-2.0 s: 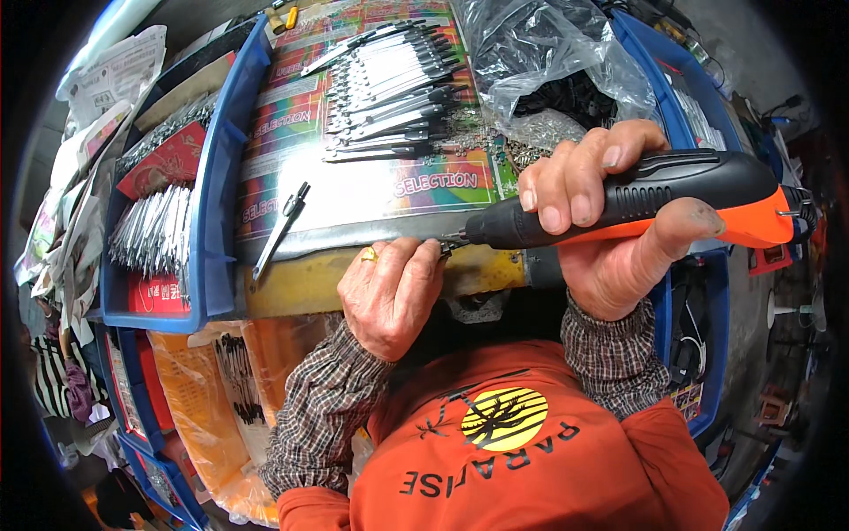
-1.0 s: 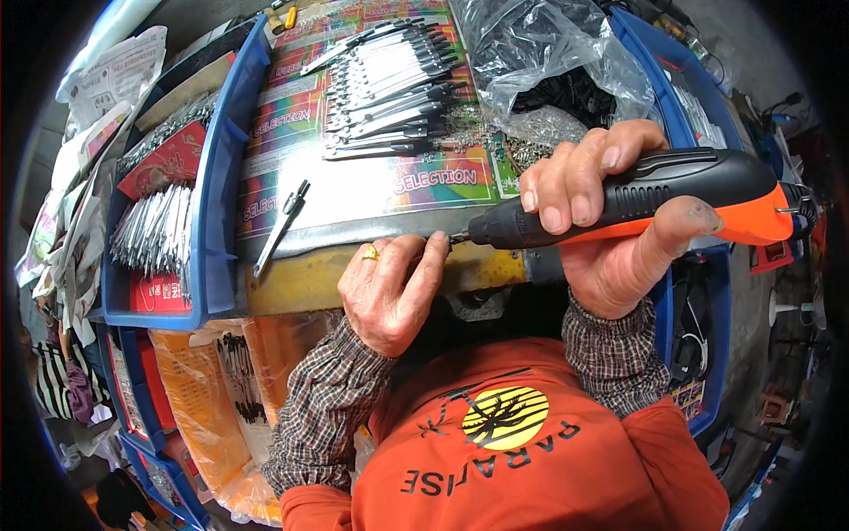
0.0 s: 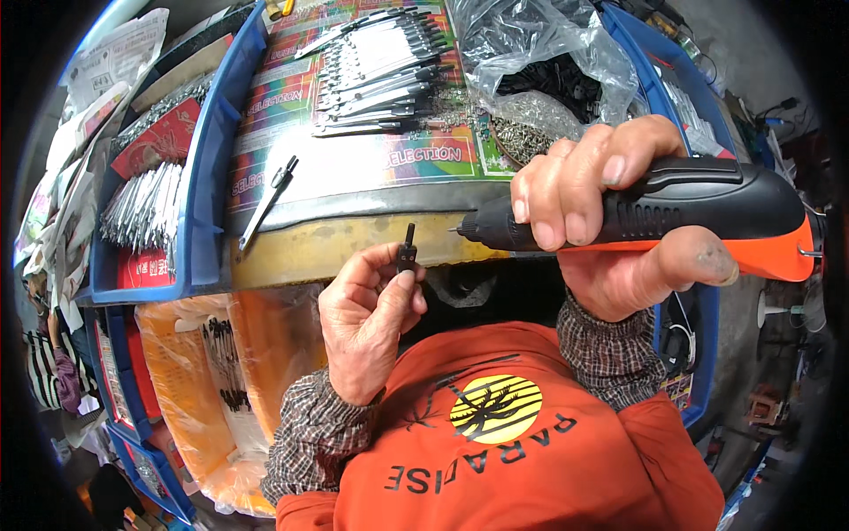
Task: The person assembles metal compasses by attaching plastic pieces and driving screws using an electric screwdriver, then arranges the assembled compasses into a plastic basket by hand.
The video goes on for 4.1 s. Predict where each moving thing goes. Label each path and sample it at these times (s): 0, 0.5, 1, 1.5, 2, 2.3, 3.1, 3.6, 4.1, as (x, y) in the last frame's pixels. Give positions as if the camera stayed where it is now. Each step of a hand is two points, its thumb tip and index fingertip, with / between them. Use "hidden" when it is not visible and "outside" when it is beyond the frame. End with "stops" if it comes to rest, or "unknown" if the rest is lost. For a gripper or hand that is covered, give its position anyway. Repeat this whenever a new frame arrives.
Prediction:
black and orange electric screwdriver: (650, 216) (618, 242) (608, 251) (589, 254) (560, 256) (538, 248) (560, 257) (524, 259) (509, 236)
metal compass with black top: (406, 265) (417, 293) (422, 283) (423, 281) (421, 277) (422, 275) (422, 278) (416, 280) (416, 276)
left hand: (408, 274)/(408, 250) (427, 286)/(429, 274) (435, 277)/(438, 277) (437, 274)/(441, 276) (441, 275)/(441, 278) (443, 273)/(443, 275) (445, 273)/(447, 277) (448, 274)/(450, 278) (443, 269)/(445, 276)
right hand: (733, 301)/(624, 172) (698, 345)/(574, 194) (686, 352)/(566, 227) (655, 363)/(540, 224) (587, 403)/(484, 257) (553, 398)/(485, 248) (595, 399)/(482, 240) (591, 444)/(481, 264) (470, 344)/(422, 218)

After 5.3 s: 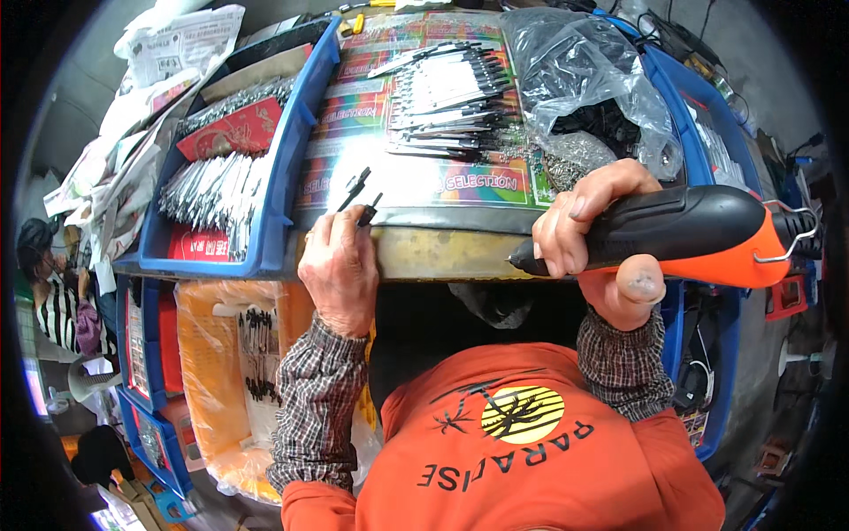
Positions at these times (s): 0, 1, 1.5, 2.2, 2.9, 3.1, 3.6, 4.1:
black and orange electric screwdriver: (657, 236) (674, 196) (681, 196) (647, 149) (630, 141) (626, 140) (641, 151) (647, 156)
metal compass with black top: (362, 220) (336, 212) stops
metal compass with black top: hidden hidden (486, 115) (463, 90) (474, 156) (476, 172) (485, 194) (482, 194)
left hand: (359, 230)/(358, 208) (469, 128)/(470, 112) (482, 121)/(484, 107) (472, 90)/(470, 79) (474, 160)/(476, 144) (477, 178)/(480, 164) (483, 199)/(485, 191) (482, 196)/(484, 186)
right hand: (621, 294)/(584, 193) (623, 228)/(598, 170) (622, 217)/(606, 171) (606, 135)/(597, 120) (577, 127)/(586, 109) (588, 128)/(577, 109) (644, 143)/(620, 118) (672, 161)/(625, 123)

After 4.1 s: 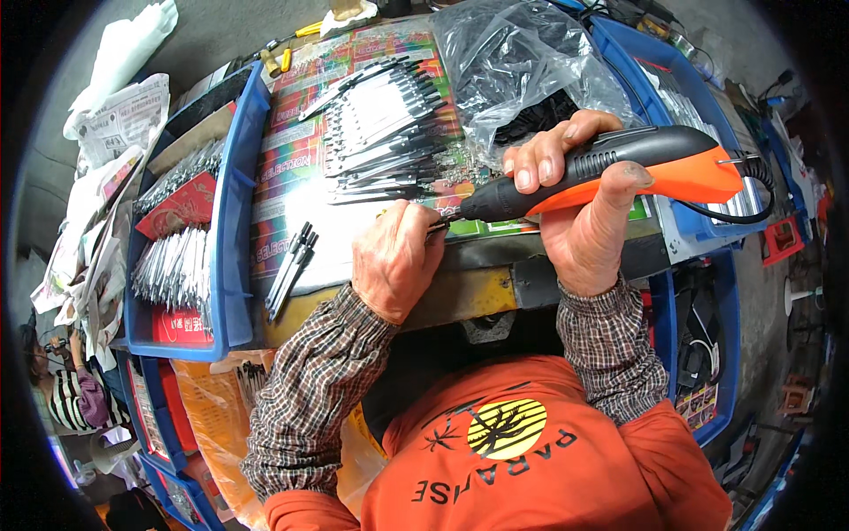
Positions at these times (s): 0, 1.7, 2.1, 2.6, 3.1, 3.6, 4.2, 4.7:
black and orange electric screwdriver: (604, 171) (619, 181) (638, 199) (638, 257) (594, 302) (573, 332) (563, 333) (553, 330)
metal compass with black top: (432, 228) (440, 228) (440, 231) (415, 296) (425, 338) (445, 335) (450, 323) (451, 321)
left hand: (433, 230)/(432, 222) (433, 234)/(442, 218) (434, 236)/(438, 224) (419, 308)/(422, 294) (427, 344)/(430, 327) (449, 331)/(454, 326) (452, 324)/(457, 324) (451, 323)/(458, 321)
right hand: (635, 178)/(574, 130) (640, 174)/(589, 141) (659, 202)/(609, 157) (686, 293)/(589, 202) (651, 351)/(549, 238) (619, 395)/(528, 275) (626, 414)/(527, 309) (614, 403)/(516, 303)

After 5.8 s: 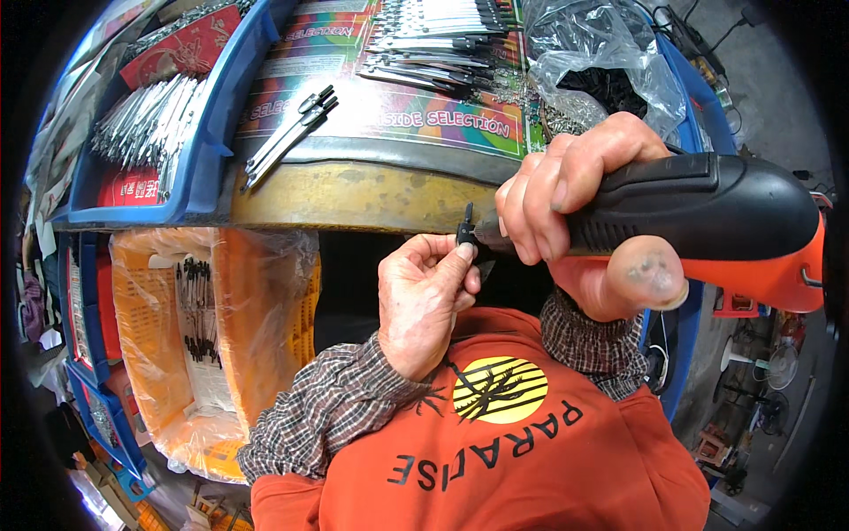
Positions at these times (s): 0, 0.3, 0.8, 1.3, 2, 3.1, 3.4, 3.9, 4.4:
black and orange electric screwdriver: (657, 220) (654, 229) (626, 235) (624, 223) (652, 240) (721, 206) (720, 196) (714, 191) (719, 173)
metal compass with black top: (466, 243) (466, 243) (457, 243) (464, 239) (465, 242) (335, 111) (308, 134) stops
left hand: (469, 243)/(471, 247) (469, 243)/(470, 247) (472, 247)/(474, 250) (470, 240)/(469, 245) (465, 239)/(465, 245) (320, 130)/(331, 106) (424, 84)/(436, 67) (469, 72)/(478, 62) (468, 71)/(476, 66)
right hand: (661, 293)/(561, 159) (668, 336)/(544, 168) (623, 392)/(550, 196) (660, 385)/(573, 199) (614, 315)/(535, 163) (667, 226)/(640, 154) (672, 208)/(643, 148) (677, 194)/(636, 145) (707, 172)/(644, 129)

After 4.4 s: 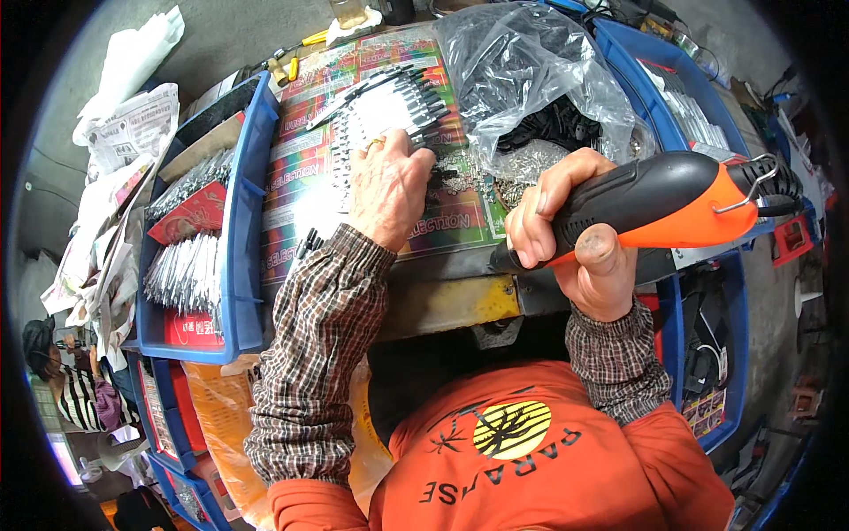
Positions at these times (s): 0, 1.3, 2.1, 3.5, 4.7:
black and orange electric screwdriver: (637, 212) (599, 158) (588, 151) (601, 167) (605, 166)
metal compass with black top: (435, 171) (421, 151) (425, 213) (451, 249) (450, 245)
left hand: (420, 170)/(426, 161) (421, 158)/(420, 145) (424, 222)/(425, 207) (451, 259)/(449, 246) (443, 253)/(449, 236)
right hand: (595, 243)/(550, 197) (541, 154)/(534, 130) (519, 143)/(532, 119) (613, 154)/(571, 131) (642, 158)/(581, 128)

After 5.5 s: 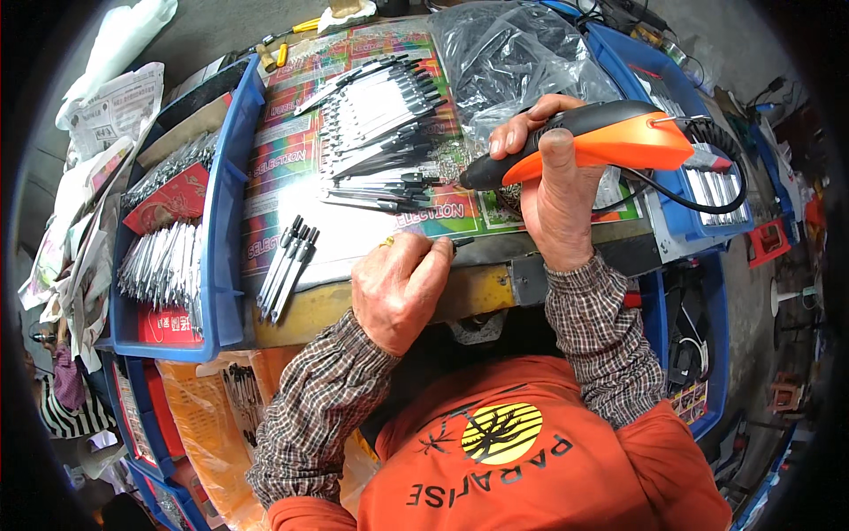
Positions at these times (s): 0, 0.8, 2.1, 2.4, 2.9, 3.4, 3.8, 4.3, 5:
black and orange electric screwdriver: (580, 143) (577, 141) (607, 168) (606, 172) (613, 169) (616, 175) (615, 176) stops
metal compass with black top: (448, 246) (439, 235) (442, 222) (446, 222) (450, 220) (444, 222) stops
left hand: (434, 257)/(442, 245) (429, 244)/(433, 235) (443, 227)/(441, 218) (439, 229)/(448, 210) stops
right hand: (531, 128)/(537, 112) (531, 125)/(534, 113) (625, 166)/(578, 131) (627, 171)/(580, 134) (664, 173)/(597, 132) (662, 182)/(593, 139) (662, 181)/(593, 139) (665, 184)/(594, 141) (688, 192)/(600, 145)

